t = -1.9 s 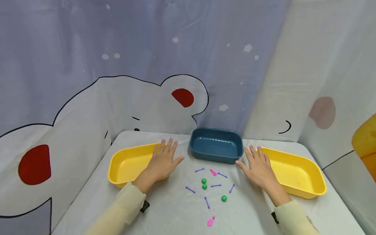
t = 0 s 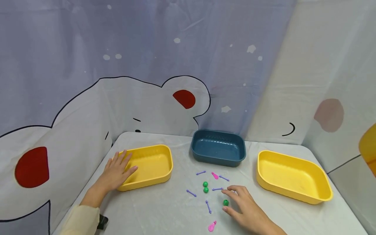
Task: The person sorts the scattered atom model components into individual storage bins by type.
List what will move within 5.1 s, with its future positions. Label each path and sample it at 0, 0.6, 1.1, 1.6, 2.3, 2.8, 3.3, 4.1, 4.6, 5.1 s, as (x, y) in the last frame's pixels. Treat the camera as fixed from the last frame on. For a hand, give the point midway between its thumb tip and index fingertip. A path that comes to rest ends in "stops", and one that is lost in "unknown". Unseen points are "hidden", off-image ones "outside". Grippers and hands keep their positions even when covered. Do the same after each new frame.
pink teardrop-shaped model piece: (211, 227) (211, 227) (211, 227) (212, 228) (212, 227) (208, 216) (200, 194) (183, 170) (171, 159) (159, 154)
right hand: (219, 198) (210, 215) (208, 225) (210, 226) (210, 225) (206, 214) (200, 194) (184, 172) (172, 161) (160, 156)

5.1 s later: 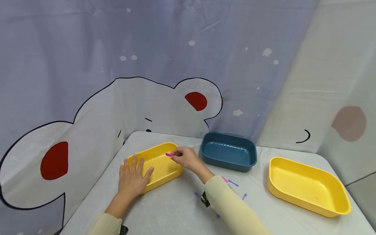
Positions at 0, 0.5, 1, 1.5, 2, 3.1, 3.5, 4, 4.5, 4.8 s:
pink teardrop-shaped model piece: (169, 155) (165, 151) (162, 160) stops
pink teardrop-shaped model piece: (225, 180) (225, 180) (225, 180) (225, 180) (225, 180) (225, 180) (224, 179) (223, 179) (220, 177) (217, 173)
right hand: (170, 157) (166, 153) (172, 150) (187, 153) (201, 161) (221, 176) (221, 178) (221, 181) (218, 177) (215, 173)

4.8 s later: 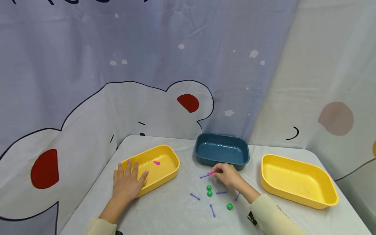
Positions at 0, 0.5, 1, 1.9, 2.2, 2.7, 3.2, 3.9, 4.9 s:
pink teardrop-shaped model piece: (211, 173) (203, 169) (192, 163) (174, 159) (169, 158) (162, 171) stops
right hand: (210, 173) (202, 170) (192, 163) (174, 160) (169, 159) (165, 156) (173, 155) (192, 156) (217, 168)

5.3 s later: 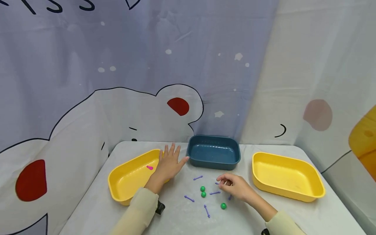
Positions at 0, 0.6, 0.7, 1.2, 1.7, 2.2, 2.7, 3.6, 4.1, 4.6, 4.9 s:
green atom ball: (223, 206) (223, 206) (223, 206) (224, 206) (224, 206) (224, 206) (225, 206) (225, 177) (223, 159) (221, 151) (221, 148)
right hand: (216, 182) (221, 198) (221, 200) (221, 205) (220, 206) (219, 207) (221, 207) (221, 177) (220, 159) (218, 150) (217, 147)

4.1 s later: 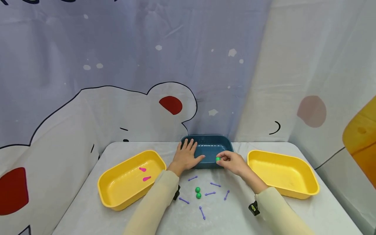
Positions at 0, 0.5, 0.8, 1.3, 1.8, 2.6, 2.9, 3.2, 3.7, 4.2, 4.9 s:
green atom ball: (218, 159) (216, 150) (216, 147) (217, 145) (213, 149) hidden hidden hidden hidden hidden hidden
right hand: (215, 159) (213, 150) (212, 146) (214, 145) (216, 143) (208, 158) (205, 165) (203, 172) (198, 179) (195, 184) (194, 188)

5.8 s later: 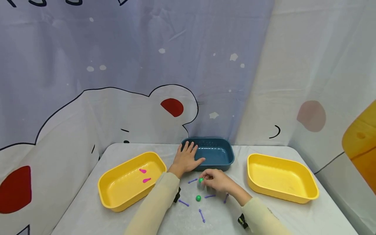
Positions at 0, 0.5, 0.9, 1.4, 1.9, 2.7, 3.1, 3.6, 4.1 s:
green atom ball: (201, 180) (208, 165) (211, 157) (214, 149) (215, 146) (217, 142) (205, 151) (205, 151) hidden
right hand: (199, 180) (206, 164) (208, 156) (211, 149) (213, 145) (214, 142) (216, 142) (212, 151) (206, 170)

